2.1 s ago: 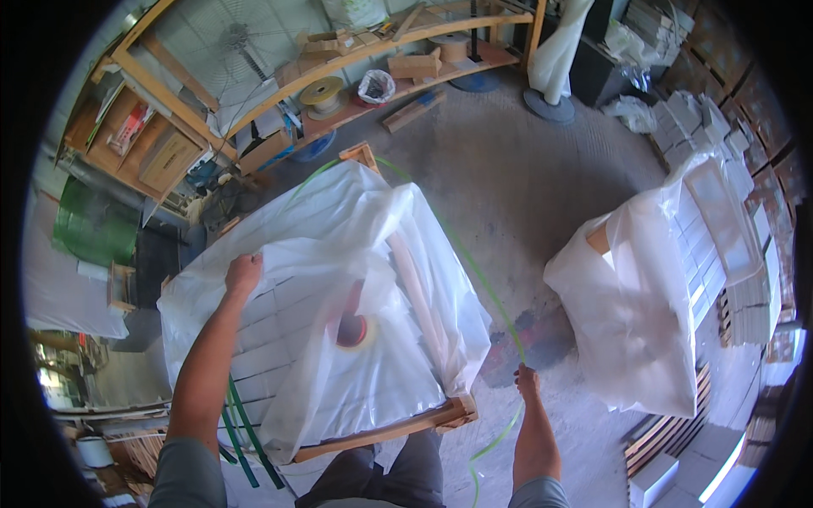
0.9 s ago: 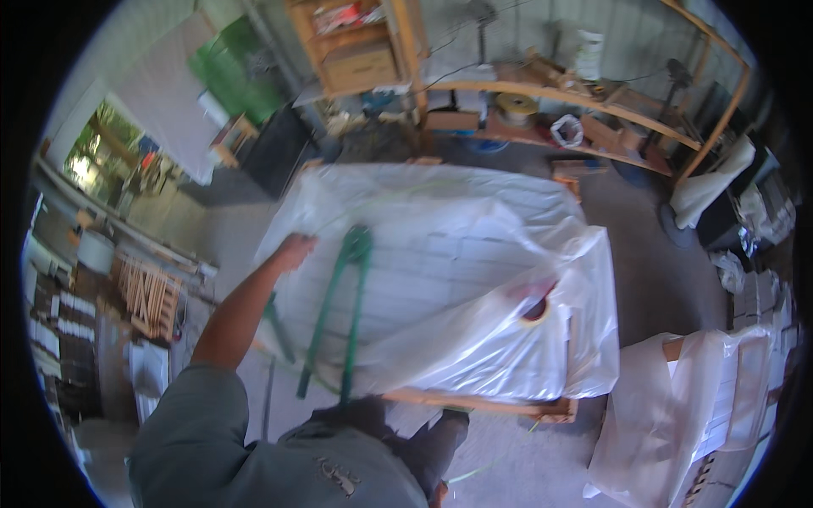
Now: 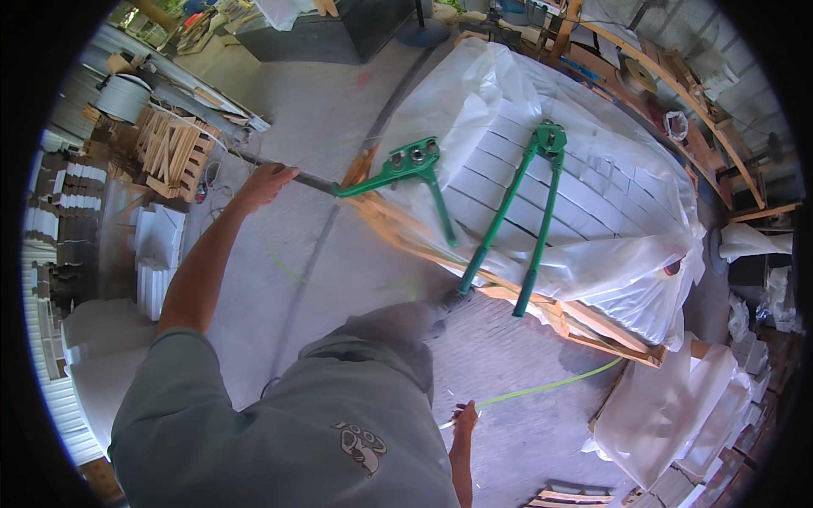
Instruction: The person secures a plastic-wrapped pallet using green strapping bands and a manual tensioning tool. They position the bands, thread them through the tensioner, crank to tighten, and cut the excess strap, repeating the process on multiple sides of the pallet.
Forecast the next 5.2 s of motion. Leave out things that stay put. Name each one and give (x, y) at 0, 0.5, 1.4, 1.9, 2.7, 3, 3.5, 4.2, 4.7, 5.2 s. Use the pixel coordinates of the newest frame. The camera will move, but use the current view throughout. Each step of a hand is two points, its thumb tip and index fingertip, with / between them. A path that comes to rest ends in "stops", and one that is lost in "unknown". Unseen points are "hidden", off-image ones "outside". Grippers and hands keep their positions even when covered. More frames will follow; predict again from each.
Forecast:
light green strapping band: (549, 386) (527, 385) (460, 26) (494, 28) (520, 369) (519, 369) (500, 371) (487, 372) (474, 346) (371, 345)
left hand: (297, 169)/(285, 184) (277, 155)/(268, 166) (327, 24)/(319, 33) (405, 14)/(399, 20) (330, 175)/(332, 173) (315, 196)/(315, 195) (292, 234)/(292, 231) (369, 335)/(366, 336) (399, 352)/(390, 359) (406, 318)/(391, 319)
right hand: (470, 401)/(458, 404) (478, 386)/(460, 389) (442, 377)/(423, 382) (430, 320)/(412, 325) (409, 360)/(406, 362) (412, 356)/(406, 358) (425, 367)/(412, 369) (377, 364)/(379, 365) (370, 389)/(370, 392) (362, 373)/(356, 380)

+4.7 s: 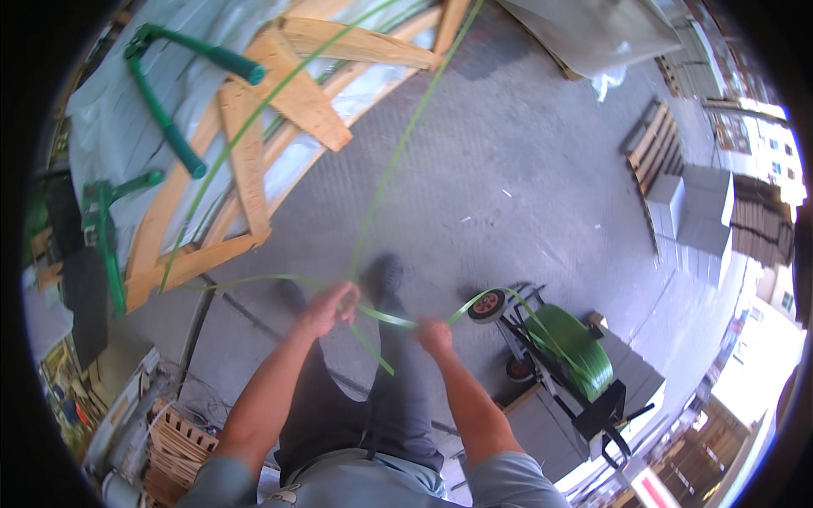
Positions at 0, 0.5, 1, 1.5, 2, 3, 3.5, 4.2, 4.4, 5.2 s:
light green strapping band: (387, 171) (336, 316) (340, 186) (361, 219) (433, 182) (232, 234) (394, 159) (337, 223) (338, 228) (330, 239)
left hand: (346, 283)/(355, 298) (296, 261)/(296, 281) (286, 276)/(282, 297) (316, 299)/(322, 315) (227, 325)/(227, 323) (270, 299)/(269, 301) (276, 276)/(275, 279) (261, 257)/(263, 258) (260, 258)/(263, 260) (241, 267)/(245, 268)
right hand: (416, 327)/(422, 326) (382, 335)/(393, 344) (299, 360)/(312, 354) (413, 105)/(406, 114) (453, 244)/(460, 252) (417, 167)/(424, 173) (391, 220)/(391, 219) (365, 225)/(368, 236) (376, 226)/(380, 232) (363, 229)/(369, 241)

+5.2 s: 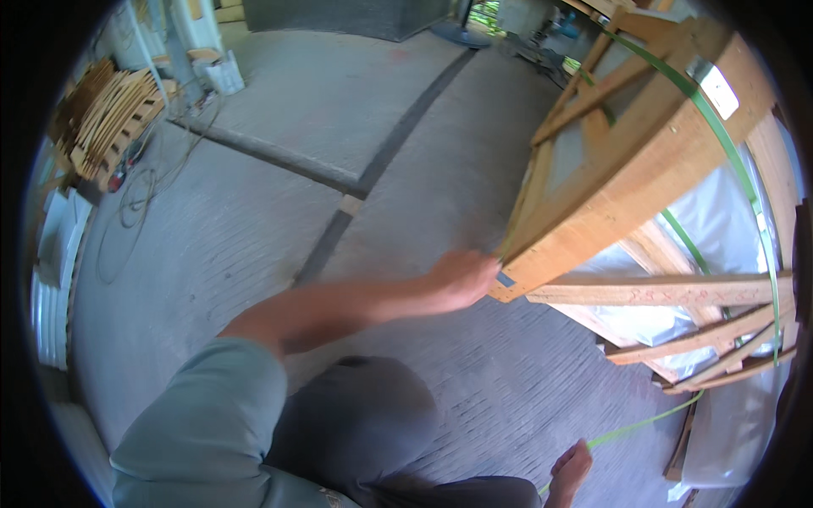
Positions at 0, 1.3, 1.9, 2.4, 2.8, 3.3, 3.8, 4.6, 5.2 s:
light green strapping band: (635, 425) (651, 421) (643, 416) (620, 340) (621, 340) (593, 332) (561, 336) (560, 319) (556, 321)
left hand: (491, 263)/(479, 270) (492, 331)/(478, 335) (555, 293)/(557, 302) (551, 287)/(550, 303) (545, 305)/(541, 299) (541, 300)/(530, 293) (545, 306)/(532, 298) (537, 309)/(525, 302) (535, 310)/(525, 303)
right hand: (581, 441)/(569, 457) (600, 435)/(589, 448) (584, 418)/(570, 427) (590, 317)/(581, 313) (587, 321)/(585, 330) (535, 316)/(527, 313) (473, 299)/(474, 293) unknown

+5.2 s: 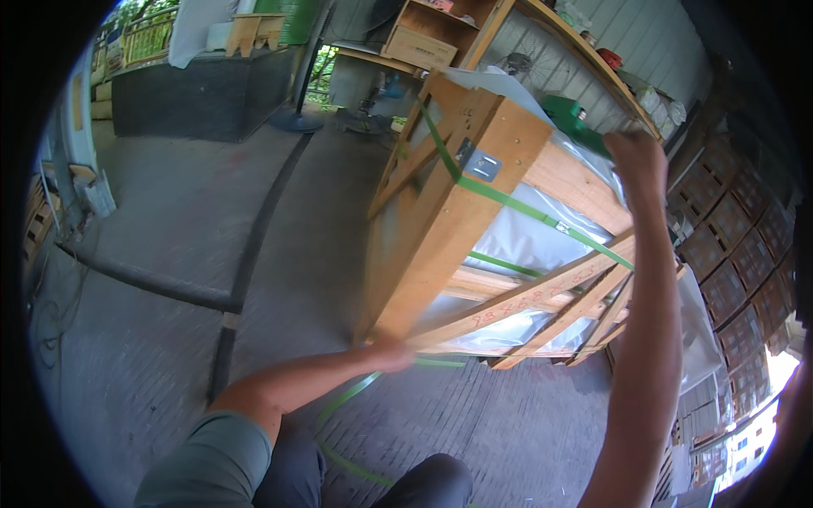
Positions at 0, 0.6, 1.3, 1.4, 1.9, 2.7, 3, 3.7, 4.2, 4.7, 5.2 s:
green strap tensioner: (572, 123) (579, 171) (488, 411) (479, 423) (458, 426) (452, 430) (472, 427) (517, 354) (423, 386) (420, 382) (418, 381)
right hand: (607, 138)/(617, 143) (556, 230)/(552, 235) (480, 448)/(481, 451) (469, 451)/(471, 456) (479, 446)/(471, 449) (435, 441)/(441, 447) (462, 438)/(459, 442) (492, 360)/(481, 364) (403, 399)/(402, 401) stops

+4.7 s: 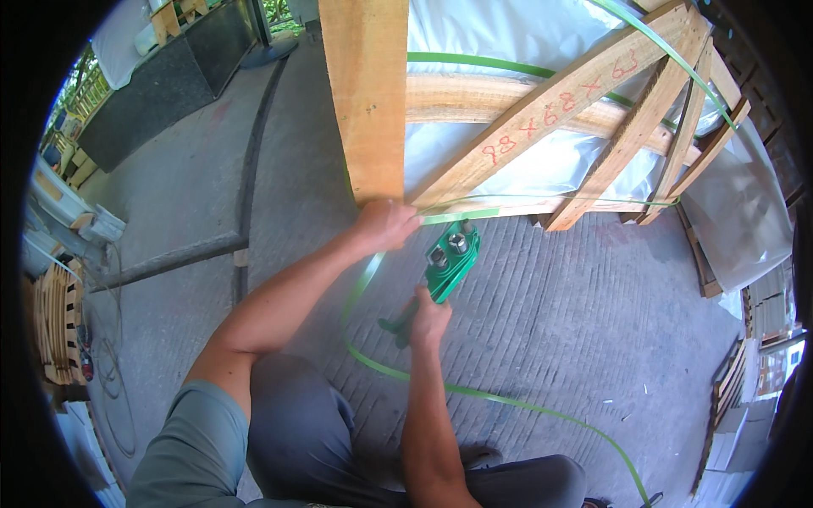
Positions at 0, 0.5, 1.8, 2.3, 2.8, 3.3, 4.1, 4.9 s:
light green strapping band: (445, 217) (438, 220) (481, 200) (483, 194) (486, 201) (488, 254) (455, 246) (442, 199)
green strap tensioner: (450, 262) (448, 261) (431, 240) (429, 232) (430, 232) (429, 227) (397, 226) (396, 227)
left hand: (417, 224)/(406, 224) (418, 223)/(405, 226) (413, 219)/(407, 217) (415, 208)/(407, 225) (413, 206)/(402, 217) (423, 287)/(409, 308) (361, 275)/(357, 275) (357, 215)/(357, 207)
right hand: (422, 286)/(423, 291) (420, 288)/(420, 292) (395, 263)/(394, 265) (390, 251)/(390, 245) (422, 240)/(407, 242) (404, 240)/(396, 246) (394, 232)/(383, 245) (392, 230)/(391, 248)

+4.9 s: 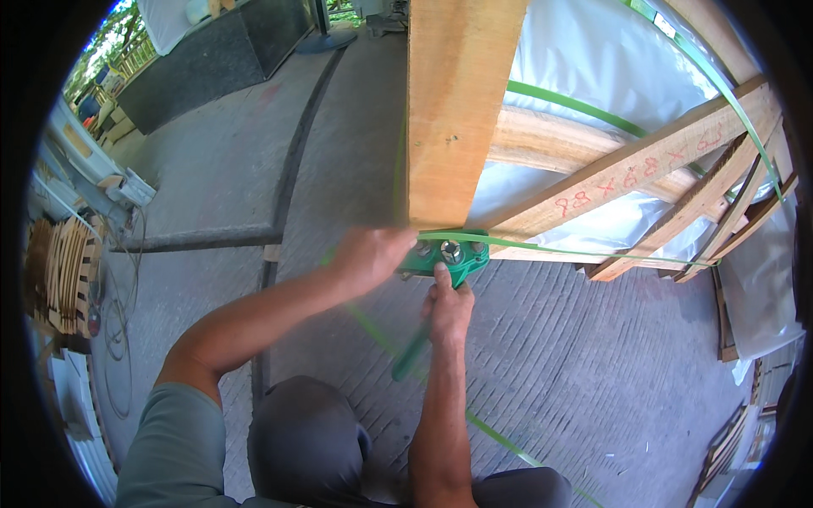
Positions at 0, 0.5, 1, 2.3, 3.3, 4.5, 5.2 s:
light green strapping band: (502, 243) (507, 240) (508, 239) (527, 246) (533, 248) (553, 245) (551, 244)
left hand: (409, 244)/(410, 235) (414, 250)/(406, 250) (417, 257)/(404, 261) (390, 271)/(387, 254) (400, 266)/(405, 256) (407, 270)/(400, 259) (407, 272)/(413, 250)
right hand: (443, 264)/(437, 282) (443, 263)/(438, 279) (445, 267)/(444, 286) (446, 257)/(436, 287) (466, 253)/(444, 265) (467, 315)/(472, 322) (458, 326)/(464, 340)

